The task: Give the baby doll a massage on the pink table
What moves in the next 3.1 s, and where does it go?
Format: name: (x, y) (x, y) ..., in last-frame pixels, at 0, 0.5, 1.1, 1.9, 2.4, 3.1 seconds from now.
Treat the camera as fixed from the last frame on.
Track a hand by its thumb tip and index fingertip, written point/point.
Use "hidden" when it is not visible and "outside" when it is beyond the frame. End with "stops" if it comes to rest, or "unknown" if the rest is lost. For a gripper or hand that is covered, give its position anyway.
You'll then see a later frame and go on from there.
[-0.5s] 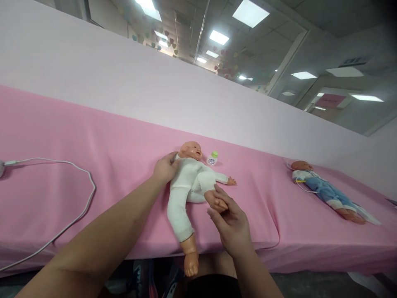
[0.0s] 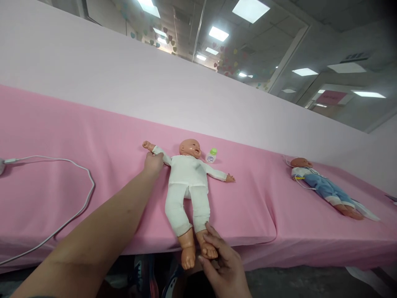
right hand: (202, 258)/(204, 236) (208, 222)/(210, 204) (199, 186)/(202, 174) (209, 251)/(209, 229) (210, 243)/(211, 220) (195, 189)/(195, 176)

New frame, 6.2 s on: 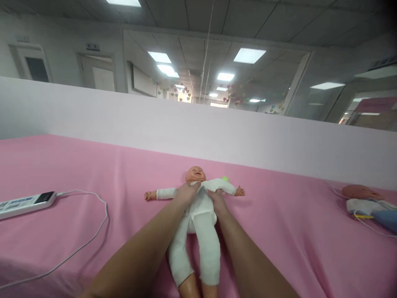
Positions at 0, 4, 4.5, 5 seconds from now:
left hand: (198, 184)/(197, 190) (183, 227)/(183, 224) (180, 231)/(183, 207) (201, 223)/(195, 220)
right hand: (205, 190)/(211, 188) (209, 196)/(212, 202) (210, 204)/(210, 209) (204, 227)/(206, 234)

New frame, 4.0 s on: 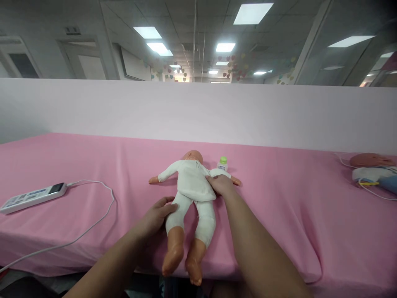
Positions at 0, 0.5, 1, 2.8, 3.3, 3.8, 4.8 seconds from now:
left hand: (180, 204)/(181, 201) (177, 207)/(180, 186) (196, 199)/(192, 197) unknown
right hand: (206, 175)/(210, 181) (207, 182)/(208, 187) (201, 202)/(202, 208) (194, 182)/(194, 191) (193, 184)/(193, 176) (193, 189)/(193, 174) (193, 182)/(194, 171)

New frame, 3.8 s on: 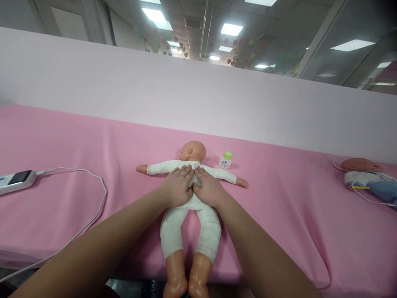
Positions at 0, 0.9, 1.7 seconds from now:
left hand: (190, 188)/(194, 170) (186, 182)/(189, 166) (181, 168)/(174, 176)
right hand: (195, 186)/(195, 169) (196, 179)/(196, 165) (196, 176)/(203, 165)

